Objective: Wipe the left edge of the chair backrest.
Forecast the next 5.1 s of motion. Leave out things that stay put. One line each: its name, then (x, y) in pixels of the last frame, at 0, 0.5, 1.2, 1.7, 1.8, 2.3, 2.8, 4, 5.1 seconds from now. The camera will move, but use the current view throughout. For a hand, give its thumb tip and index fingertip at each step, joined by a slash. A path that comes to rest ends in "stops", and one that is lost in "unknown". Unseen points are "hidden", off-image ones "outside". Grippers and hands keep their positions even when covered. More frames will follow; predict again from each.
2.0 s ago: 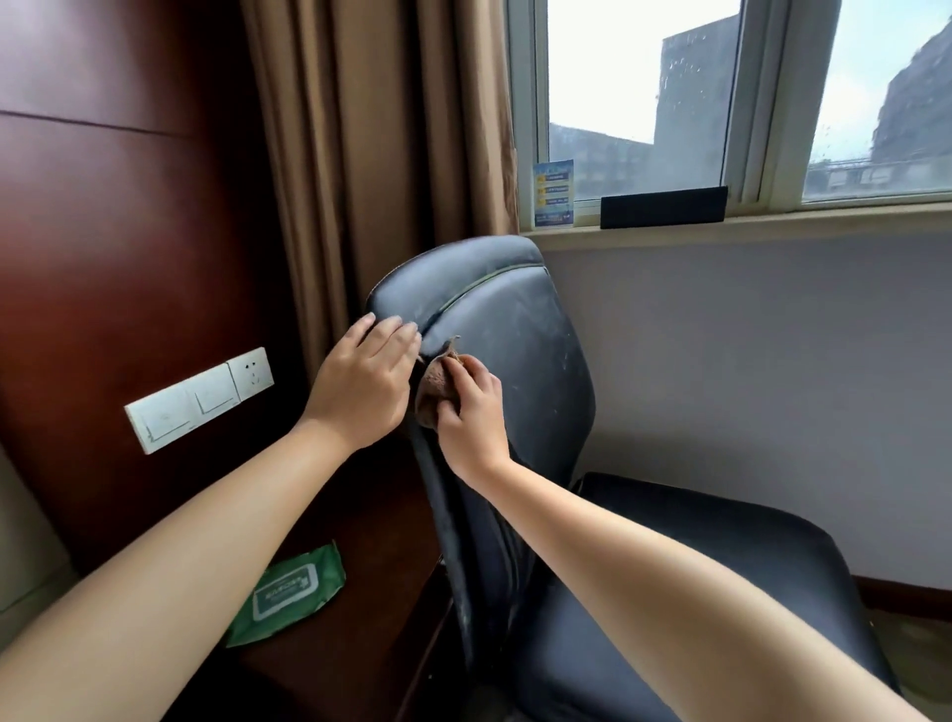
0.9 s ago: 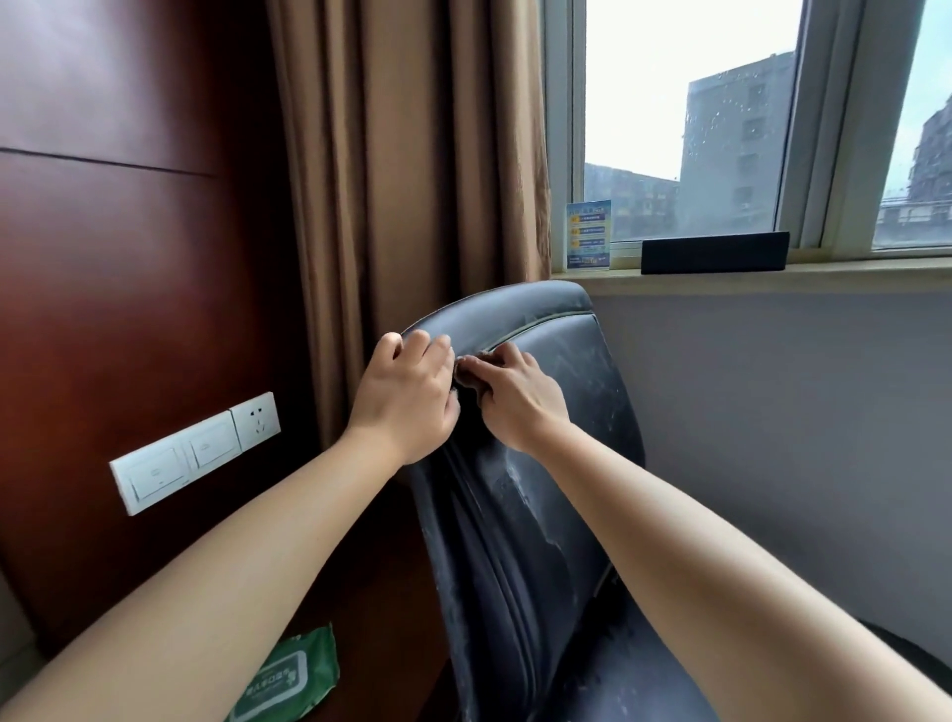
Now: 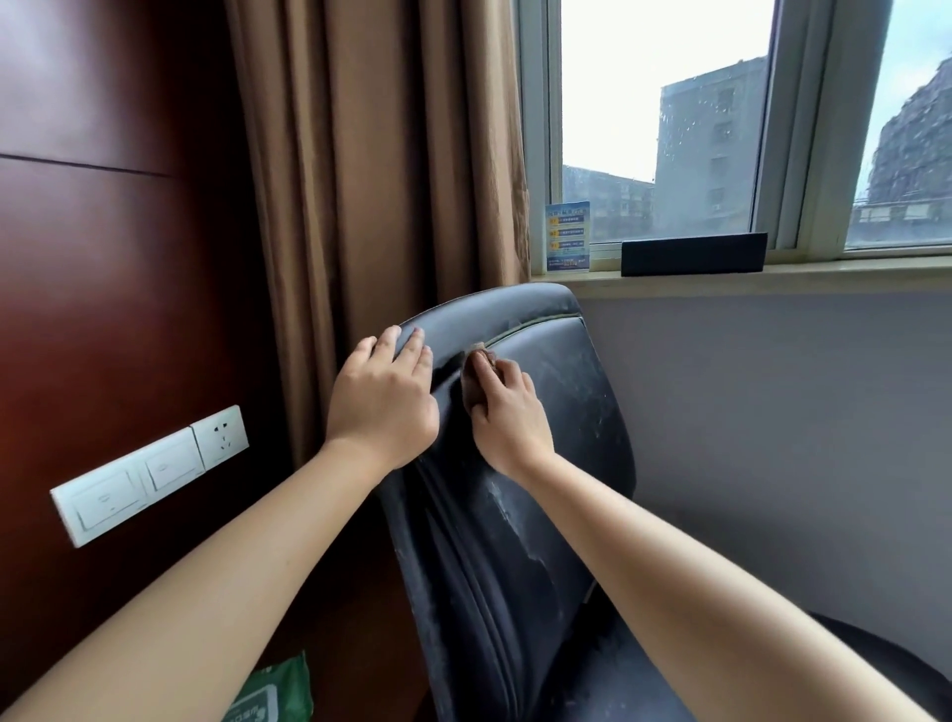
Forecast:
brown cleaning cloth: (474, 374) (461, 354) (470, 347) (471, 352) (482, 349) (487, 347) (496, 338) (514, 333) (513, 334)
black leather office chair: (533, 548) (525, 552) (517, 548) (519, 548) (519, 545) (523, 528) (525, 516) (520, 500) (519, 495)
left hand: (418, 396)/(405, 377) (409, 382)/(405, 389) (419, 380)/(407, 377) (446, 369)/(452, 331) (454, 371)/(455, 330) (460, 393)/(453, 333) (467, 389)/(462, 331) (498, 400)/(475, 319) (516, 388)/(490, 316)
right hand: (482, 399)/(474, 348) (460, 374)/(455, 341) (466, 360)/(464, 337) (470, 359)/(464, 343) (476, 356)/(473, 338) (483, 362)/(473, 341) (491, 345)/(483, 332) (509, 343)/(502, 328) (511, 341)/(504, 327)

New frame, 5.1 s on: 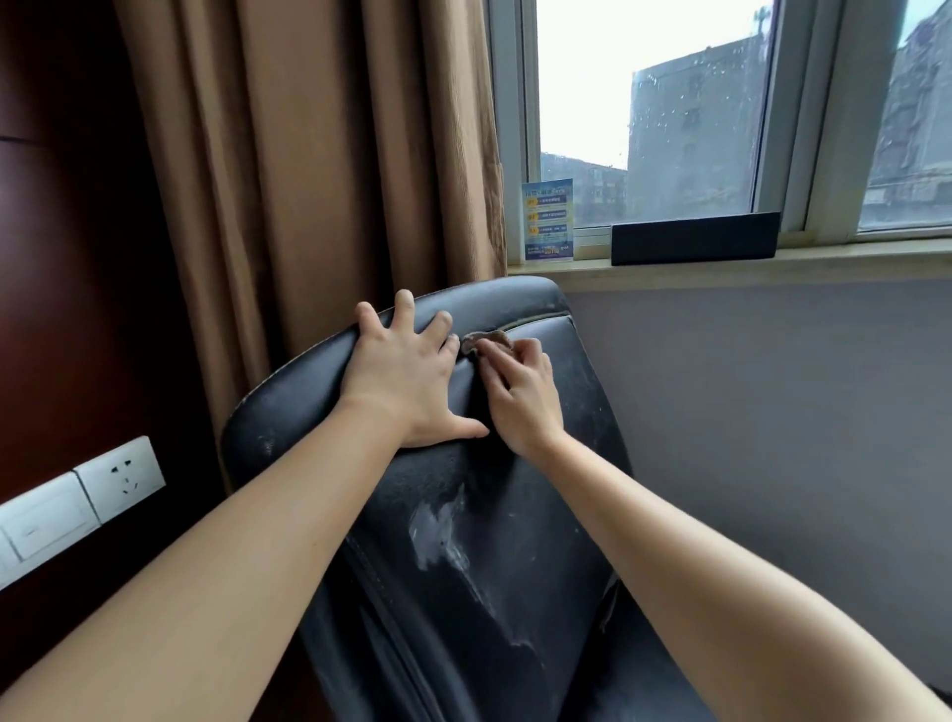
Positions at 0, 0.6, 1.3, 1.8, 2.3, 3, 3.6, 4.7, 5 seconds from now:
brown cleaning cloth: (486, 344) (494, 338) (532, 422) (570, 545) outside (497, 594) (530, 544) (659, 661) outside
black leather office chair: (498, 566) (493, 568) (511, 584) (557, 715) outside (525, 718) (567, 636) (605, 673) (628, 690)
left hand: (491, 420)/(456, 322) (489, 426)/(456, 320) (492, 424)/(452, 320) (469, 531)/(450, 440) outside/(455, 573) (472, 658)/(462, 495) (477, 561)/(480, 439) (546, 644)/(533, 539) outside/(566, 623)
right hand: (484, 354)/(474, 334) (495, 340)/(486, 327) (538, 380)/(518, 373) (566, 465)/(540, 465) (613, 640)/(578, 611) (504, 519)/(482, 512) (542, 484)/(522, 481) (671, 570)/(644, 566) (714, 666)/(678, 661)

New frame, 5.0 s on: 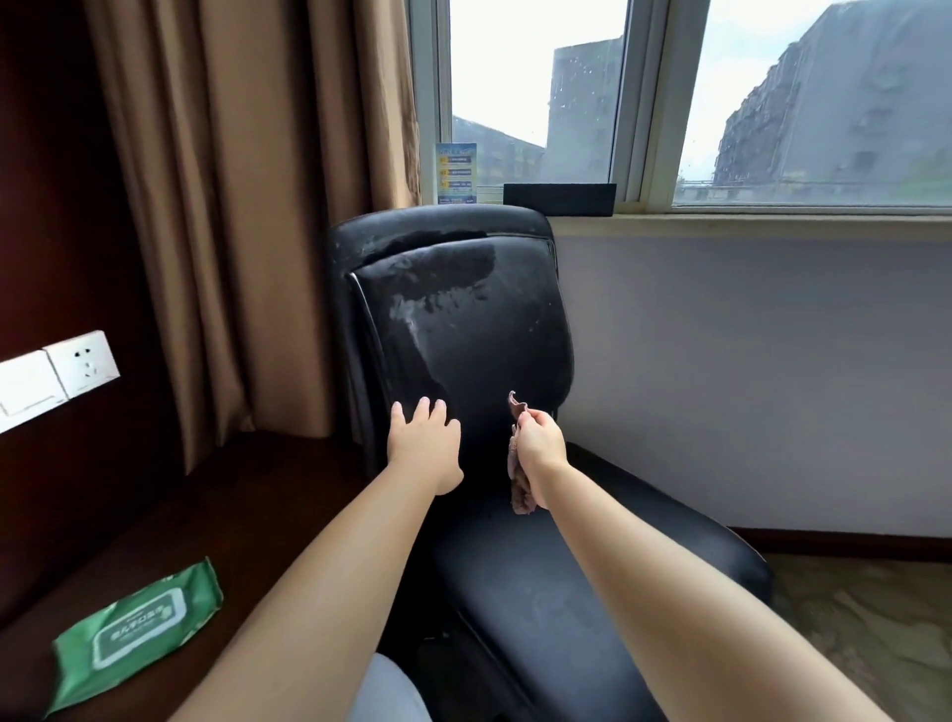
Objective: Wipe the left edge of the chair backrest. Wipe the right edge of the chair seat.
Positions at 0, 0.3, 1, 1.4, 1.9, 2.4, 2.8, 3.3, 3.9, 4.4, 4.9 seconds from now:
brown cleaning cloth: (518, 464) (538, 499) (564, 562) (576, 609) (581, 605) (580, 594) (556, 591) (556, 618) (546, 601) (515, 643) (579, 707)
black leather office chair: (483, 439) (496, 443) (509, 464) (511, 475) (506, 489) (513, 492) (539, 492) (560, 496) (561, 501) (599, 520) (616, 527)
left hand: (456, 463)/(451, 414) (478, 501)/(472, 451) (507, 565)/(501, 521) (520, 609)/(519, 552) (557, 652)/(533, 611) (557, 643)/(540, 604) (519, 624)/(521, 581) (520, 621)/(502, 588) (508, 611)/(501, 575) (492, 608)/(486, 575) (552, 675)/(505, 622)
right hand: (525, 414)/(509, 417) (546, 449)/(531, 450) (570, 508)/(556, 507) (580, 551)/(565, 554) (586, 602)/(582, 604) (580, 600)/(579, 600) (557, 589)/(555, 594) (566, 594)/(562, 601) (550, 594)/(552, 598) (520, 592)/(517, 590) (576, 648)/(571, 645)

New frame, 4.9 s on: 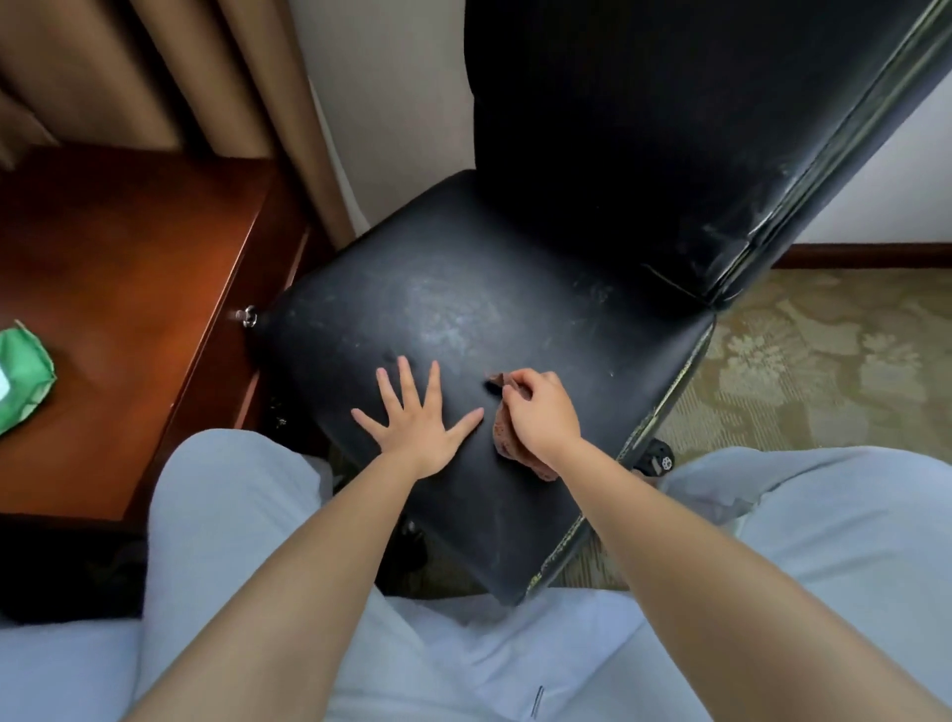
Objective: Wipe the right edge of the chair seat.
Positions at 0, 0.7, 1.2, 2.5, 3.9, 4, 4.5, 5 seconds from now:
brown cleaning cloth: (509, 432) (494, 390) (484, 407) (484, 528) (495, 537) (498, 534) (490, 538) (482, 540)
black leather office chair: (573, 246) (570, 227) (595, 245) stops
left hand: (482, 407)/(432, 360) (474, 365)/(437, 316) (469, 416)/(461, 369) (477, 455)/(470, 379) (490, 453)/(471, 379) stops
right hand: (510, 382)/(505, 378) (498, 336)/(497, 337) (498, 421)/(475, 409) (516, 540)/(499, 543) (522, 533)/(508, 532) (528, 533)/(511, 534) (521, 541)/(508, 537) (525, 547)/(505, 547)

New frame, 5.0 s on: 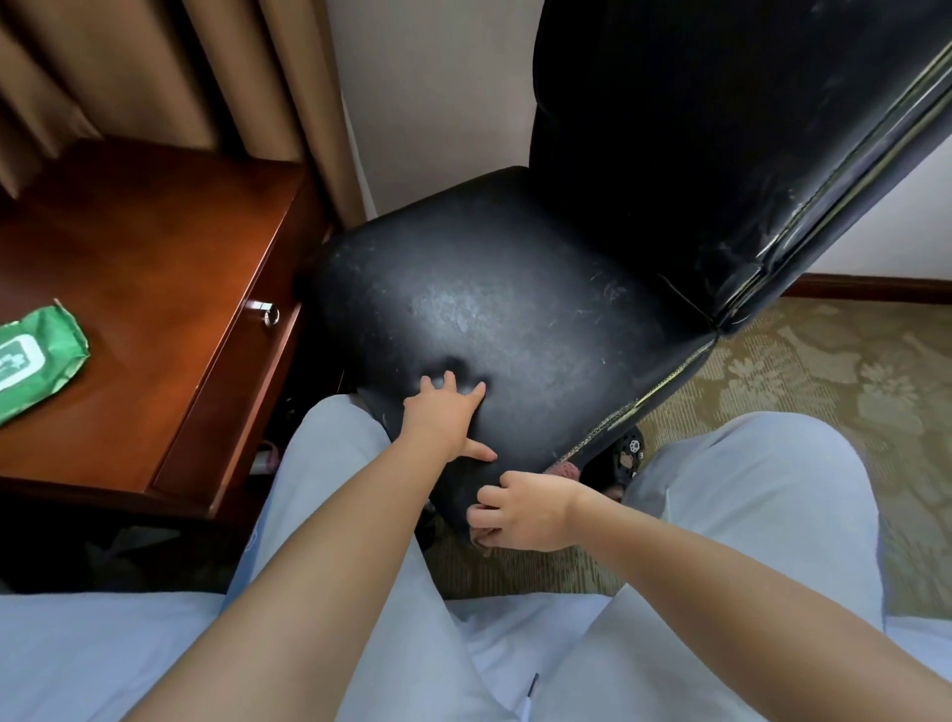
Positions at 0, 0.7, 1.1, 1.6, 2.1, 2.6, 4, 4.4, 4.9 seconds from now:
brown cleaning cloth: (485, 536) (512, 508) (519, 489) (520, 483) (490, 508) (500, 507) (567, 467) (578, 458) (573, 458)
left hand: (496, 454)/(481, 376) (496, 453)/(482, 376) (495, 451)/(482, 376) (496, 453)/(482, 376) (496, 453)/(483, 377) (497, 448)/(481, 375) (517, 484)/(490, 379) (540, 496)/(534, 387) (540, 496)/(534, 387)
right hand: (526, 545)/(508, 543) (552, 518)/(514, 525) (570, 529)/(512, 504) (544, 502)/(499, 469) (514, 514)/(464, 489) (522, 502)/(470, 492) (597, 470)/(540, 453) (601, 463)/(553, 444) (594, 468)/(549, 442)

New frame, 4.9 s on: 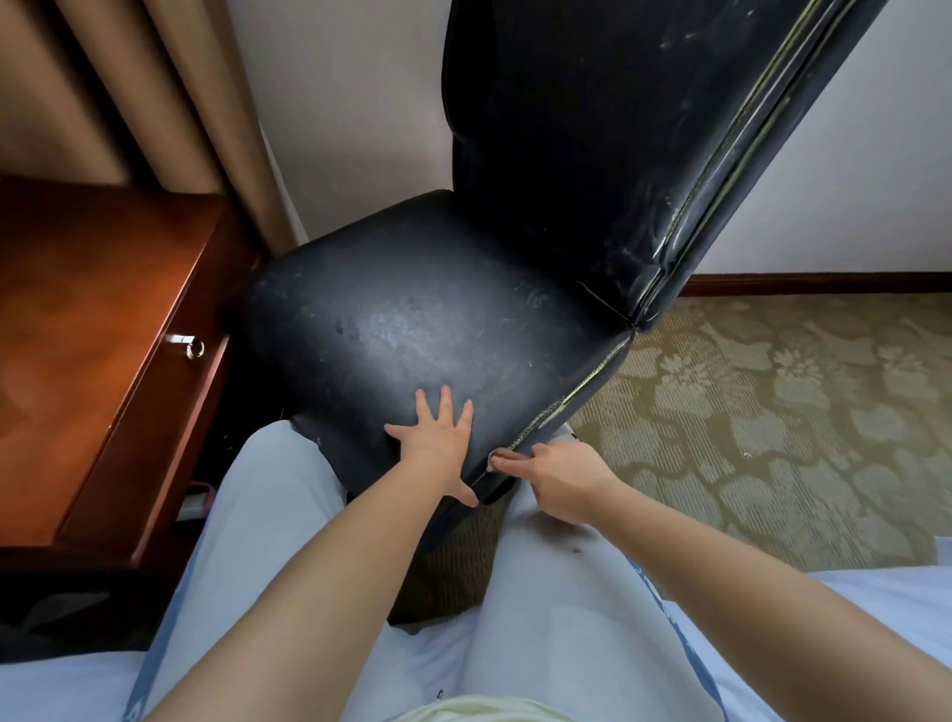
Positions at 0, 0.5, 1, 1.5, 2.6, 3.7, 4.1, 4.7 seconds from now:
brown cleaning cloth: (504, 459) (516, 444) (490, 454) (437, 464) (401, 462) (399, 424) (423, 428) (418, 421)
black leather office chair: (524, 266) (526, 263) (537, 274) (552, 295) (534, 297) stops
left hand: (478, 500)/(465, 395) (469, 501)/(468, 395) (436, 498)/(451, 395) (388, 498)/(413, 388) (378, 489)/(388, 387) (372, 482)/(386, 384) (371, 486)/(386, 387) (366, 490)/(381, 389)
right hand: (524, 465)/(481, 446) (529, 455)/(495, 431) (509, 465)/(470, 435) (459, 479)/(419, 444) (424, 481)/(385, 445) (394, 453)/(394, 401) (438, 451)/(414, 407) (433, 443)/(414, 394)

